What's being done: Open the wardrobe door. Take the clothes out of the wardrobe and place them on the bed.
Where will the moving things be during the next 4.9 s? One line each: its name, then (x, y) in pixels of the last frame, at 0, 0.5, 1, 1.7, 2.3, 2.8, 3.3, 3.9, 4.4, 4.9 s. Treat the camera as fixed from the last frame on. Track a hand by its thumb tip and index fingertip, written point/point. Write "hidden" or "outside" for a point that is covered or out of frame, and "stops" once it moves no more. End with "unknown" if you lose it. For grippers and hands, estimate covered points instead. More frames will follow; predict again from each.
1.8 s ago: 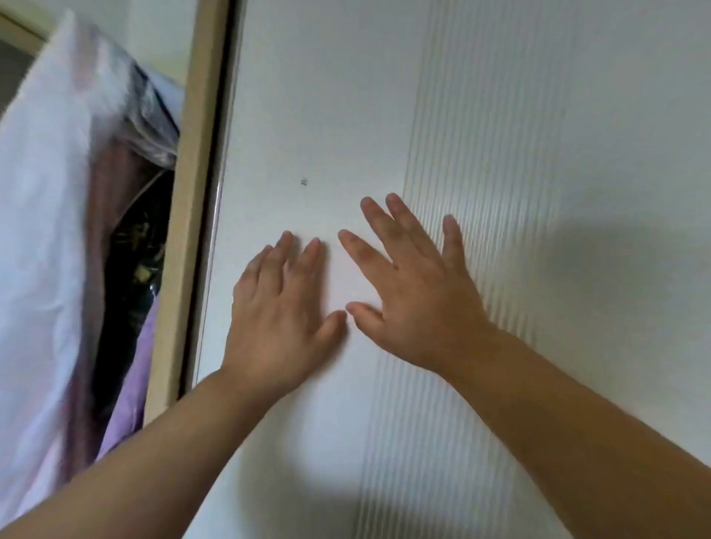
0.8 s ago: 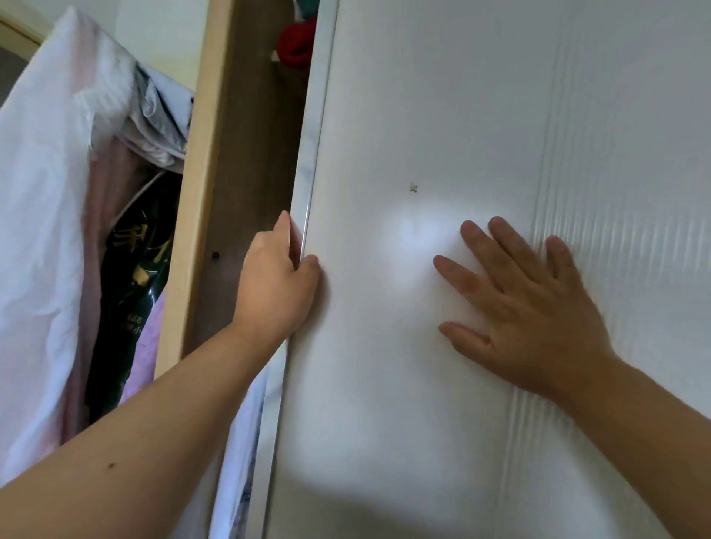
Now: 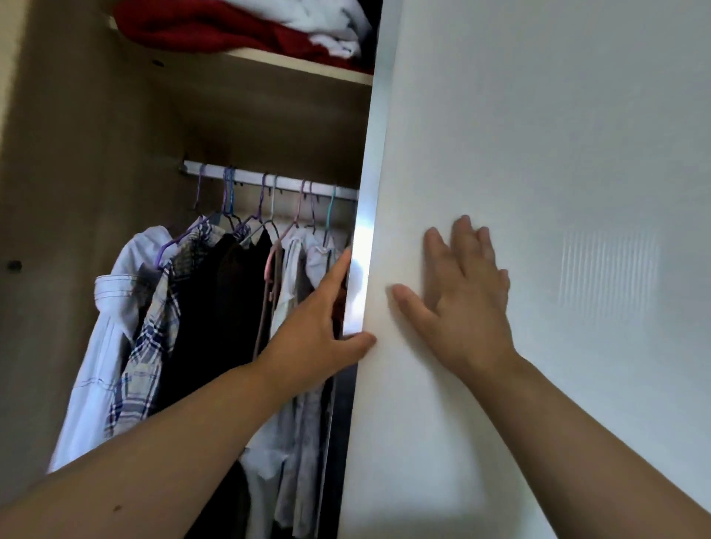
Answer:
white sliding wardrobe door: (544, 278) (661, 278) outside (605, 524) stops
white buttoned shirt on hanger: (102, 361) (102, 361) (102, 361) (102, 361) (102, 361) (102, 361) (120, 331) (158, 312) (175, 300) (148, 335)
left hand: (377, 334)/(356, 246) (491, 357)/(462, 261) (568, 362)/(543, 279) (544, 382)/(529, 296) (176, 386)/(198, 300) outside (24, 167)/outside (16, 172)/outside (9, 161)/outside (34, 201)/outside
right hand: (395, 278)/(434, 222) (468, 288)/(507, 232) (537, 319)/(572, 257) (525, 344)/(551, 287) (219, 349)/(238, 301) (69, 273)/(110, 211) (138, 253)/(169, 220) (203, 232)/(200, 227) (216, 178)/(225, 188) (254, 181)/(272, 216)

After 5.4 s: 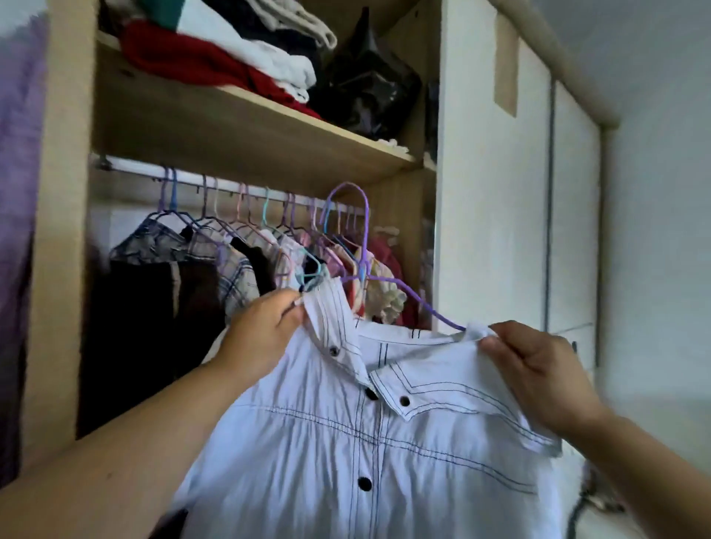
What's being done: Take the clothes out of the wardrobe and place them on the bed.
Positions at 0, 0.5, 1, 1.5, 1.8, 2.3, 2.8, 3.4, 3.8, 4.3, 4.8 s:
white buttoned shirt on hanger: (372, 456) outside hidden hidden hidden hidden hidden hidden hidden hidden hidden
maroon side-striped shorts on hanger: (156, 345) (156, 345) (156, 345) (156, 345) (156, 345) (156, 345) (156, 345) (156, 345) (156, 345) (132, 331) (147, 310)
left hand: (306, 306)/(307, 316) (443, 533)/outside unknown
right hand: (478, 336)/(496, 364) outside unknown

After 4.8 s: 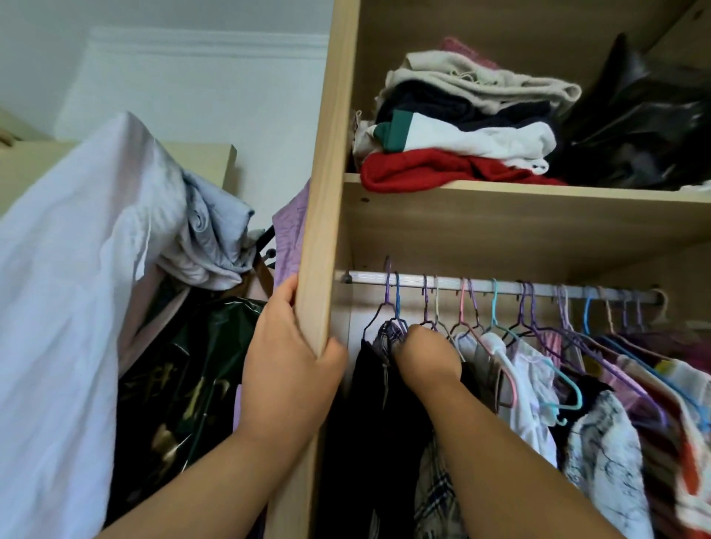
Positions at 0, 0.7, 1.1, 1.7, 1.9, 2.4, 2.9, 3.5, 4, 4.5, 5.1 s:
maroon side-striped shorts on hanger: (372, 433) outside outside hidden hidden hidden hidden hidden hidden hidden hidden
left hand: (334, 338)/(305, 271) (364, 355)/(342, 269) (521, 486)/(521, 439) unknown
right hand: (412, 343)/(409, 343) (574, 380)/(570, 390) outside unknown

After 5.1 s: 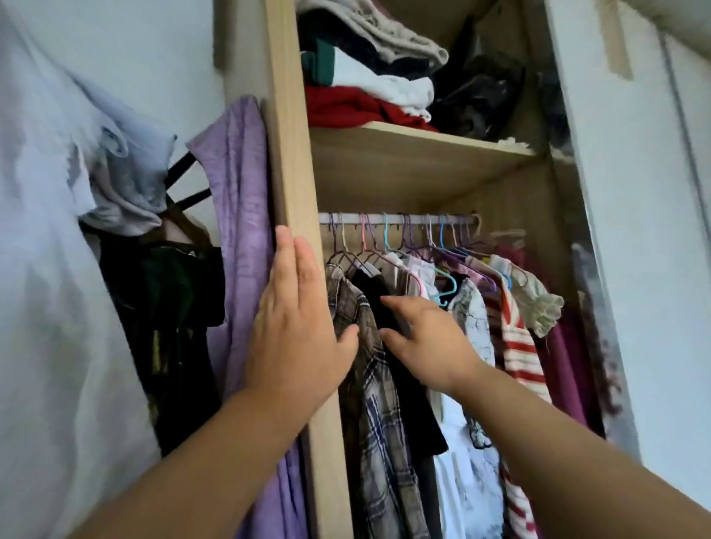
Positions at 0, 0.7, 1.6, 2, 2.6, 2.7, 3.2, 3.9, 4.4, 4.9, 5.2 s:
plaid shirt on blue hanger: (372, 422) (338, 359) (492, 440) outside hidden hidden hidden hidden hidden hidden hidden
left hand: (355, 331)/(296, 240) (317, 262)/(283, 199) (423, 299)/(410, 249) (503, 397)/(488, 397) unknown
right hand: (379, 329)/(379, 293) (361, 283)/(348, 285) (556, 309)/(536, 299) outside unknown

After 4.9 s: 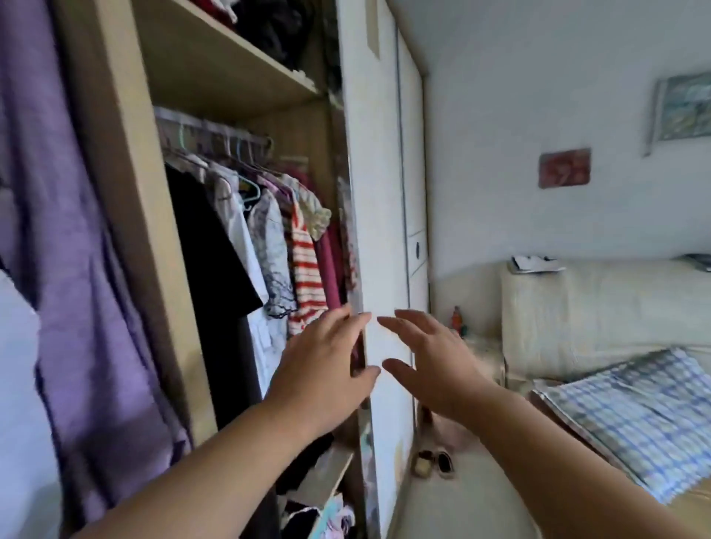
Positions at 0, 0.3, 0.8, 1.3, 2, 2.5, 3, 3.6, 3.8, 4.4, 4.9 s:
black T-shirt on purple hanger: (217, 300) (217, 300) (217, 300) (224, 238) (270, 223) (352, 283) (432, 459) outside hidden outside outside
left hand: (382, 357)/(374, 299) (250, 256)/(244, 223) (161, 136)/(95, 53) (154, 135)/(109, 55) (161, 145)/(106, 49) (259, 233)/(229, 205) (372, 358)/(377, 357) outside outside outside outside
right hand: (381, 356)/(374, 308) (283, 277)/(279, 237) (202, 183)/(199, 171) (191, 177)/(178, 175) (245, 148)/(243, 159) (366, 213)/(364, 223) (514, 386)/(508, 389) unknown

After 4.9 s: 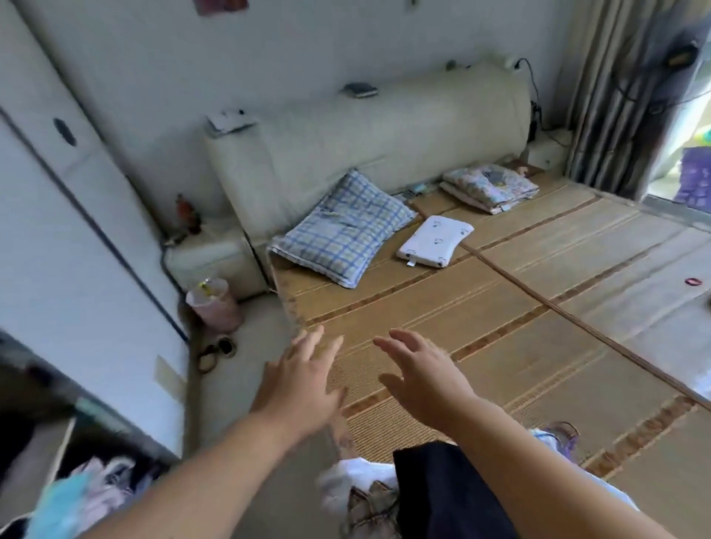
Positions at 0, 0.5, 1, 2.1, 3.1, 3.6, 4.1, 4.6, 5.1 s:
left hand: (350, 377)/(339, 324) outside unknown
right hand: (377, 372)/(368, 329) outside unknown

